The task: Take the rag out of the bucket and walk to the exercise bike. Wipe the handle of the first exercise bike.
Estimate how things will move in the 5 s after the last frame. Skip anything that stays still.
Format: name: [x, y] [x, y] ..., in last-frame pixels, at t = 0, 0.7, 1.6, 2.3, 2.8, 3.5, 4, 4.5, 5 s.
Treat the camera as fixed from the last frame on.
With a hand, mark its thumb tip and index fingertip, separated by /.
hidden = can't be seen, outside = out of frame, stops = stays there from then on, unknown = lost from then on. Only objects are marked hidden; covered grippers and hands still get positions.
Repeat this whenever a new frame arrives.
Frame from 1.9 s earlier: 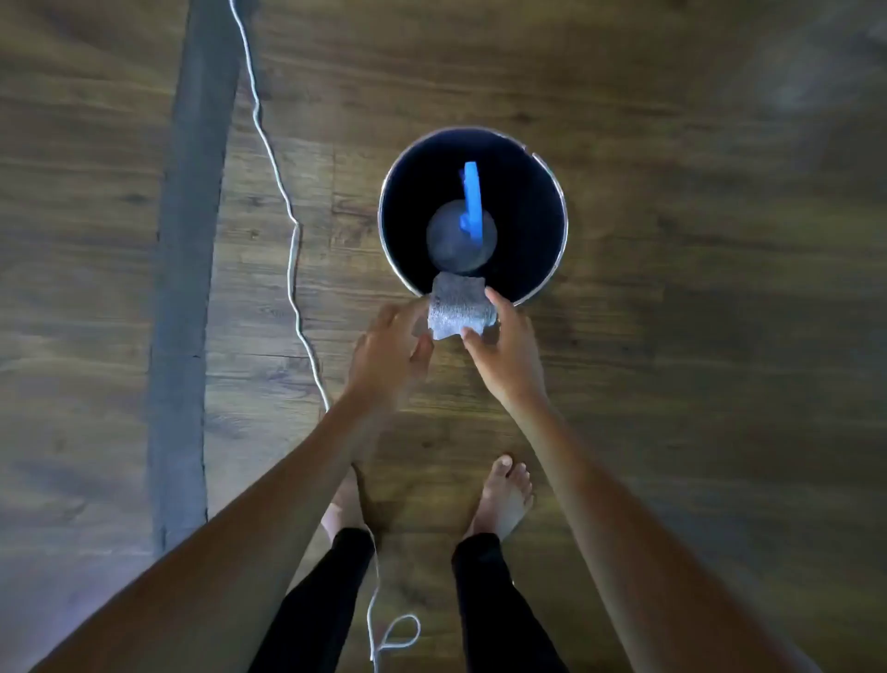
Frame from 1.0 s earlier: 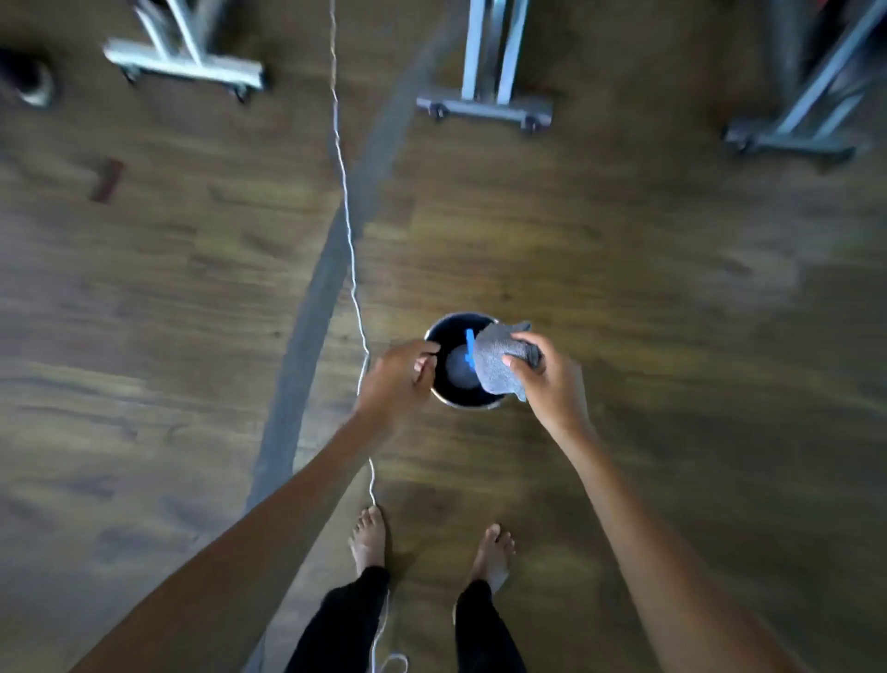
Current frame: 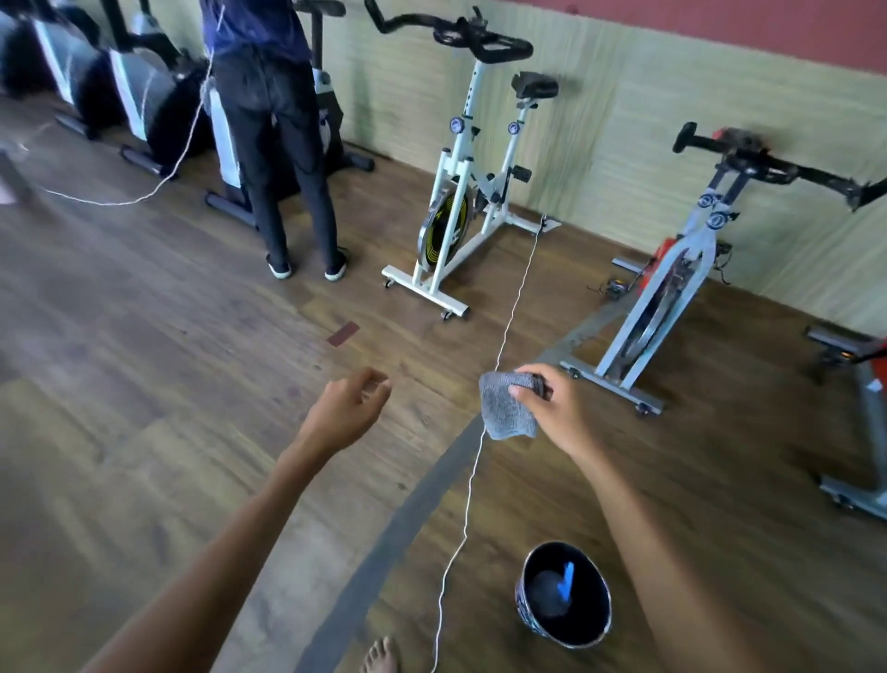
gray rag: [507, 404] [451, 217] [371, 73] outside [369, 5] [369, 0] [369, 3] [369, 0] outside
left hand: [388, 383]/[386, 386] [366, 213]/[365, 220] [318, 73]/[317, 80] outside/[375, 11] [380, 10]/[383, 25] [384, 15]/[393, 35] stops
right hand: [512, 389]/[512, 377] [454, 209]/[453, 198] [375, 71]/[373, 59] outside outside outside outside outside outside

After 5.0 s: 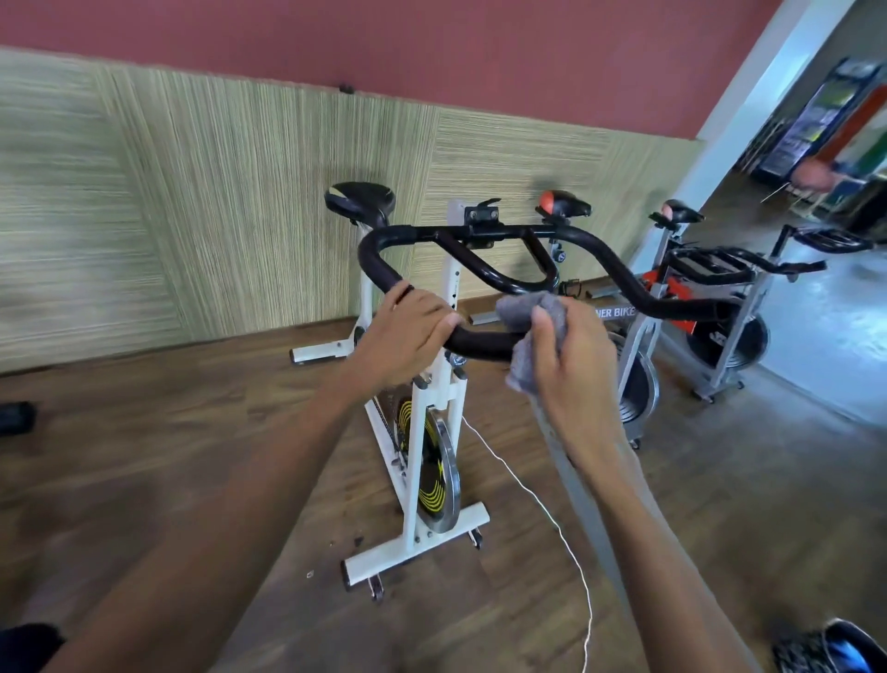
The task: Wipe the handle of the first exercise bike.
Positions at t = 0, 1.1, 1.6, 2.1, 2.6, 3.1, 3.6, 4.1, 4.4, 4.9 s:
gray rag: [528, 330] [479, 330] [470, 326] [473, 325] [475, 324] [477, 322] [481, 324] [502, 328] [503, 325] [489, 348]
left hand: [446, 311]/[454, 327] [437, 309]/[444, 312] [430, 300]/[440, 304] [428, 299]/[439, 304] [430, 298]/[438, 305] [428, 303]/[440, 305] [427, 302]/[442, 306] [432, 307]/[441, 311] [431, 306]/[442, 311] [430, 322]/[438, 327]
right hand: [536, 309]/[513, 301] [457, 339]/[490, 332] [470, 349]/[486, 326] [464, 352]/[480, 340] [458, 331]/[467, 332] [461, 338]/[472, 314] [465, 361]/[457, 316] [483, 364]/[481, 321] [474, 351]/[484, 321] [453, 351]/[480, 340]

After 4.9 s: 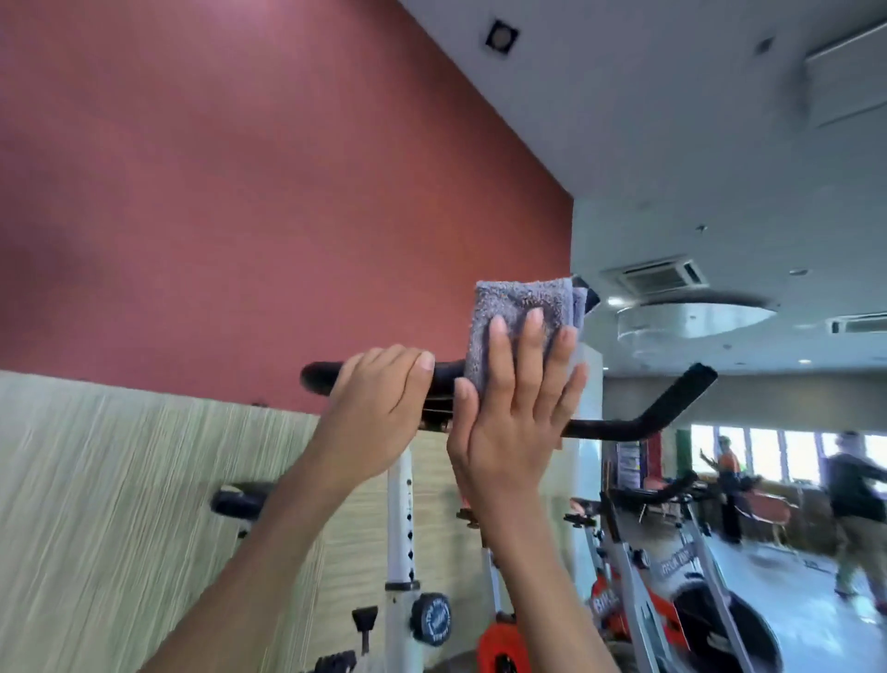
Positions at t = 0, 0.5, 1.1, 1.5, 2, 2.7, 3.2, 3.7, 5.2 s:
gray rag: [524, 319] [511, 348] [560, 323] [564, 319] [582, 314] [535, 342] [536, 326] [557, 316] [458, 355]
left hand: [427, 352]/[434, 384] [415, 383]/[428, 348] [420, 388]/[435, 348] [427, 387]/[430, 355] [416, 387]/[424, 356] [412, 389]/[421, 355] [410, 388]/[422, 354] [407, 390]/[421, 353] [334, 371]/[365, 361]
right hand: [472, 366]/[509, 311] [458, 382]/[525, 338] [508, 353]/[585, 314] [507, 359]/[583, 313] [528, 353]/[595, 299] [478, 392]/[532, 340] [486, 381]/[526, 322] [504, 368]/[548, 307] [453, 394]/[444, 343]

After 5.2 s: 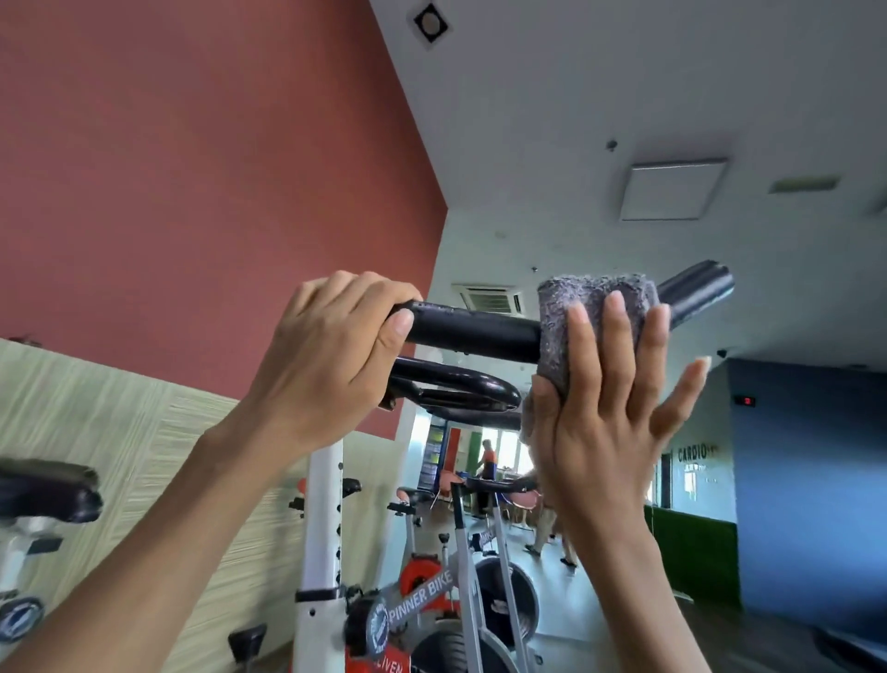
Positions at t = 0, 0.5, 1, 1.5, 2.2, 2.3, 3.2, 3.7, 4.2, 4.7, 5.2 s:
gray rag: [593, 316] [588, 314] [577, 323] [464, 314] [419, 299] [435, 304] [343, 291] [298, 294] stops
left hand: [402, 303]/[417, 301] [403, 303]/[415, 302] [397, 301]/[414, 300] [298, 300]/[336, 266] [298, 305]/[339, 298] [297, 304]/[336, 298] [304, 307]/[341, 295] [335, 353]/[371, 341] [343, 354]/[374, 336] stops
right hand: [552, 361]/[595, 298] [527, 352]/[573, 305] [520, 371]/[578, 303] [436, 346]/[471, 298] [395, 342]/[426, 284] [423, 349]/[430, 292] [331, 345]/[369, 282] [311, 336]/[301, 279] [319, 334]/[295, 279] [328, 337]/[289, 299] [330, 338]/[296, 299]

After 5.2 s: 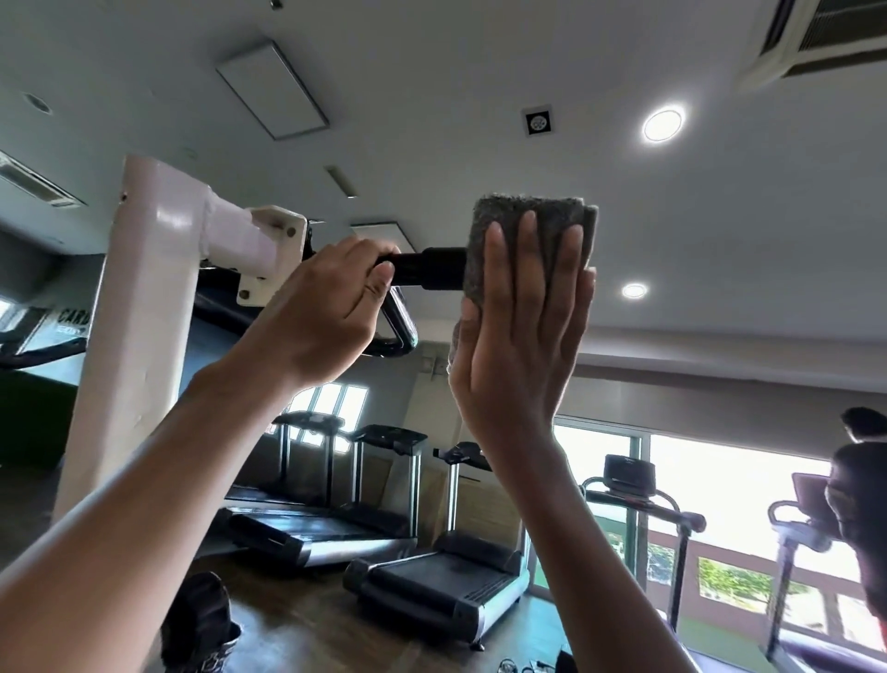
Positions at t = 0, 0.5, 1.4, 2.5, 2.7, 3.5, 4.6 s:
gray rag: [529, 243] [533, 262] [562, 328] [552, 318] [543, 301] [592, 249] [525, 285]
left hand: [386, 266]/[398, 256] [388, 265]/[397, 256] [445, 256]/[450, 261] [437, 246]/[422, 284] [428, 248]/[414, 283] [537, 194]/[499, 222] [523, 256]/[485, 281]
right hand: [480, 292]/[505, 231] [501, 301]/[536, 242] [589, 318]/[558, 295] [575, 315]/[538, 323] [564, 299]/[532, 308] [580, 279]/[540, 302] [568, 309]/[534, 337]

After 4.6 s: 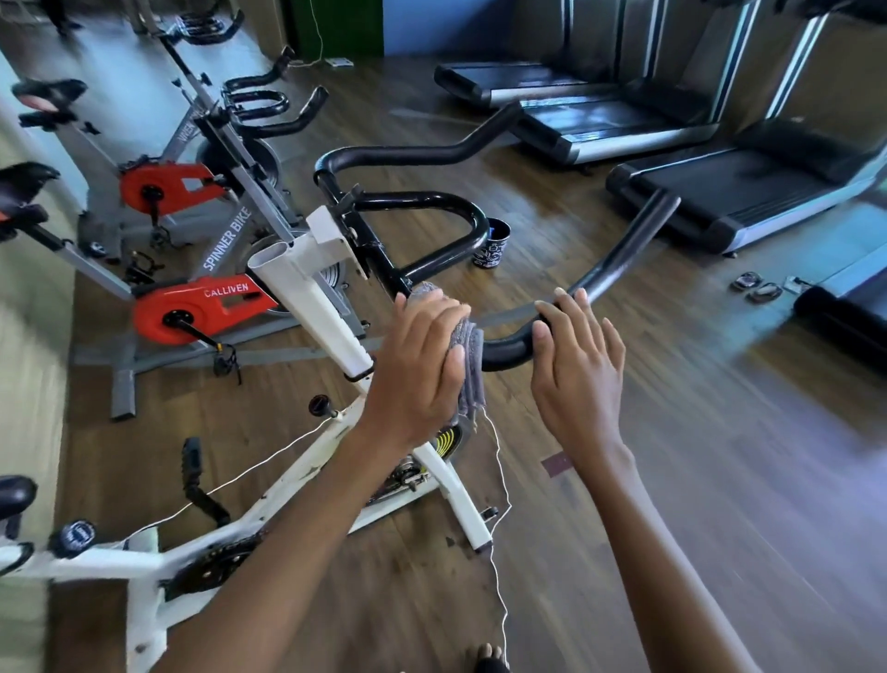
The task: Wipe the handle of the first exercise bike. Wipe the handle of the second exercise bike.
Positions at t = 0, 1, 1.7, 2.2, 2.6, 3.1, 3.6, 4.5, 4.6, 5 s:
gray rag: [460, 354] [513, 346] [576, 307] [569, 305] [561, 318] [694, 396] [680, 424] [639, 249] [614, 234] [536, 190]
left hand: [454, 340]/[461, 307] [513, 350]/[499, 324] [585, 301]/[550, 298] [582, 315]/[543, 291] [569, 285]/[532, 299] [697, 375]/[676, 368] [692, 404]/[664, 408] [646, 229]/[621, 250] [618, 213]/[594, 234] [534, 178]/[526, 192]
right hand: [547, 323]/[541, 308] [599, 301]/[574, 280] [643, 252]/[619, 240] [612, 278]/[594, 265] [631, 294]/[608, 276] [738, 394]/[719, 390] [757, 430]/[738, 434] [663, 243]/[651, 247] [634, 224]/[624, 231] [539, 176]/[545, 182]

